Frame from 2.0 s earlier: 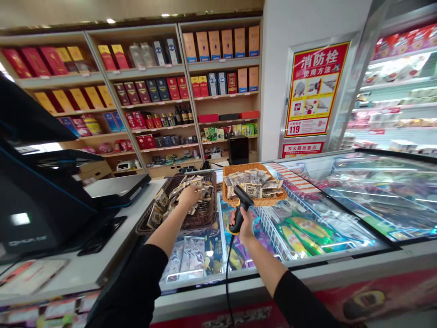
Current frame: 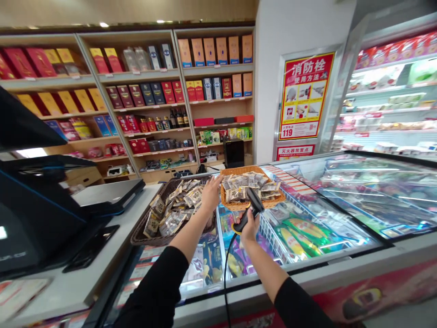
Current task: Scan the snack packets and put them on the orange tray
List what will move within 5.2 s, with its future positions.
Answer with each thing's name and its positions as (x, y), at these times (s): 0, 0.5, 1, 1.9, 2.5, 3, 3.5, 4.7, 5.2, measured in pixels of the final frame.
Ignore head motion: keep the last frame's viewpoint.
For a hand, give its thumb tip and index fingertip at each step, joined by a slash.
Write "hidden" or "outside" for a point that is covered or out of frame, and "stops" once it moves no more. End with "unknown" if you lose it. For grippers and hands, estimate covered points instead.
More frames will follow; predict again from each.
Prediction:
black and yellow barcode scanner: (251, 208) (250, 208) (237, 211) (219, 216) (253, 208) (259, 205) (234, 211) (267, 202) (270, 202)
small snack packet: hidden hidden hidden (191, 199) (209, 183) (243, 189) hidden hidden hidden
small snack packet: hidden hidden hidden hidden hidden hidden (193, 203) (242, 185) (255, 185)
left hand: (220, 188)/(224, 179) (217, 194)/(212, 188) (191, 198)/(188, 199) (195, 198)/(192, 194) (208, 188)/(211, 179) (247, 196)/(248, 188) (198, 207)/(195, 206) (241, 189)/(240, 188) (255, 187)/(255, 184)
right hand: (249, 208)/(248, 212) (247, 207)/(246, 211) (234, 214)/(236, 217) (218, 228)/(218, 224) (247, 209)/(247, 212) (258, 206)/(254, 210) (231, 214)/(232, 217) (269, 204)/(260, 207) (270, 204)/(260, 209)

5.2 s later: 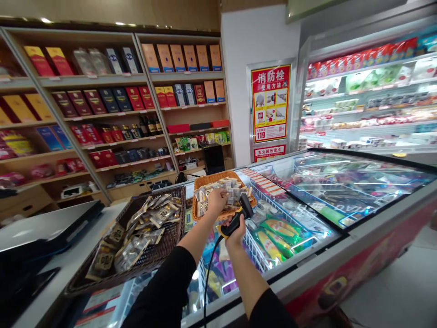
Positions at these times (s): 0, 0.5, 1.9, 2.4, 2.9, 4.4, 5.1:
black and yellow barcode scanner: (242, 211) (202, 231) (201, 235) (199, 236) (188, 236) (230, 213) (199, 228)
small snack packet: hidden hidden (174, 232) (169, 215) (164, 215) hidden hidden
left hand: (228, 196)/(229, 192) (161, 240)/(156, 228) (178, 232)/(166, 236) (170, 222)/(169, 218) (164, 217)/(164, 213) (197, 198)/(196, 196) (162, 216)/(162, 219)
right hand: (242, 213)/(233, 220) (201, 232)/(202, 236) (199, 235)/(200, 238) (195, 238)/(199, 240) (186, 249)/(191, 248) (229, 215)/(222, 223) (198, 230)/(200, 234)

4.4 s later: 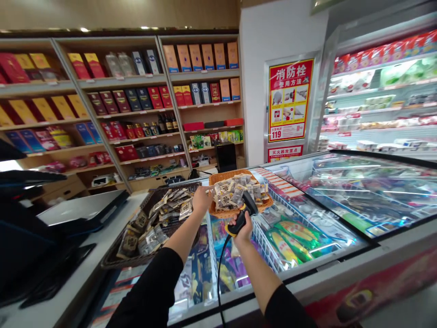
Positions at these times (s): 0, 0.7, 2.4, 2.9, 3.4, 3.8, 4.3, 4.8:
black and yellow barcode scanner: (246, 210) (215, 221) (236, 211) (229, 216) (222, 221) (209, 229) (212, 227) (243, 212)
small snack packet: hidden hidden (187, 209) (188, 207) (186, 214) (187, 207) (190, 205) (216, 194)
left hand: (212, 193)/(211, 191) (180, 207)/(180, 210) (186, 210)/(185, 209) (191, 211)/(188, 210) (187, 215)/(183, 213) (186, 220)/(179, 219) (189, 218)/(181, 218) (216, 201)/(217, 202)
right hand: (244, 211)/(237, 219) (214, 223)/(216, 227) (239, 212)/(229, 220) unknown

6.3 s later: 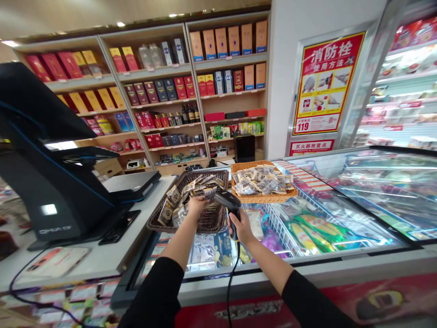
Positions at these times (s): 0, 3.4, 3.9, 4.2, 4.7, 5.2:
black and yellow barcode scanner: (230, 207) (247, 203) (234, 204) (233, 205) (240, 202) (265, 195)
small snack packet: hidden (214, 197) (206, 185) (206, 184) (211, 184) (245, 180)
left hand: (210, 201)/(208, 200) (218, 206)/(208, 207) (205, 187)/(201, 185) (205, 189)/(204, 185) (211, 188)/(208, 184) (244, 184)/(243, 183)
right hand: (230, 213)/(231, 216) (246, 207)/(246, 209) (233, 214)/(234, 216) (231, 215)/(232, 216) (240, 208)/(241, 212) (265, 195)/(260, 200)

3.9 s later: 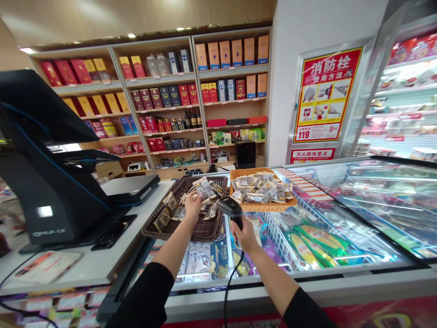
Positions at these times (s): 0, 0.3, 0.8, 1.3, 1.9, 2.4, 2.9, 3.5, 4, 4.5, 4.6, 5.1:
black and yellow barcode scanner: (232, 211) (230, 213) (238, 210) (264, 204) (238, 210) (238, 212) (233, 213) (227, 215) (257, 205) (264, 202) (264, 203) (235, 214)
small snack packet: (204, 190) (204, 189) (210, 190) (244, 187) hidden hidden hidden hidden hidden hidden hidden hidden
small snack packet: hidden hidden hidden hidden hidden (204, 204) (204, 197) (202, 196) (224, 191) (249, 188) hidden hidden
left hand: (203, 192)/(200, 191) (204, 195)/(202, 191) (209, 194)/(207, 190) (243, 191)/(242, 190) (207, 193)/(207, 194) (205, 202)/(202, 204) (207, 203)/(202, 201) (205, 203)/(202, 198) (226, 195)/(224, 192) (251, 197)/(248, 195) (248, 191)/(242, 192) (209, 207)/(201, 210)
right hand: (230, 222)/(232, 224) (229, 223)/(230, 224) (237, 217)/(238, 220) (264, 203)/(259, 208) (239, 215)/(238, 215) (238, 215)/(238, 218) (231, 222)/(233, 225) (227, 226)/(227, 225) (258, 205)/(256, 212) (267, 202)/(261, 207) (263, 204)/(260, 208) (234, 216)/(235, 220)

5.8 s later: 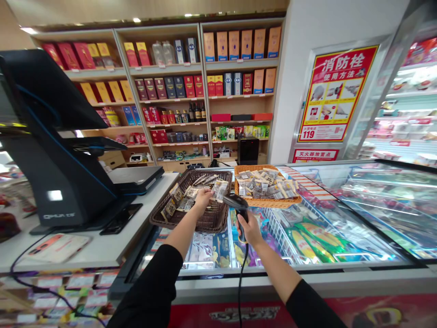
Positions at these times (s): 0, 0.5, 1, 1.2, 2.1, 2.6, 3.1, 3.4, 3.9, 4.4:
black and yellow barcode scanner: (238, 208) (235, 208) (234, 208) (234, 208) (233, 209) (235, 209) (237, 208) (251, 203) (247, 203) (244, 203)
small snack packet: (219, 190) (214, 190) (210, 188) (210, 188) (209, 189) (209, 188) (208, 188) (215, 183) (254, 185) hidden
left hand: (215, 191)/(211, 192) (212, 191)/(211, 187) (210, 188)/(206, 184) (210, 189)/(206, 184) (210, 191)/(206, 186) (209, 190)/(205, 186) (208, 190)/(204, 186) (216, 185)/(213, 181) (255, 189)/(254, 185) (211, 200)/(203, 196)
right hand: (237, 214)/(239, 218) (234, 216)/(235, 219) (234, 217)/(234, 218) (234, 217)/(233, 218) (233, 219)/(233, 219) (235, 217)/(236, 221) (236, 217)/(237, 221) (250, 206)/(249, 211) unknown

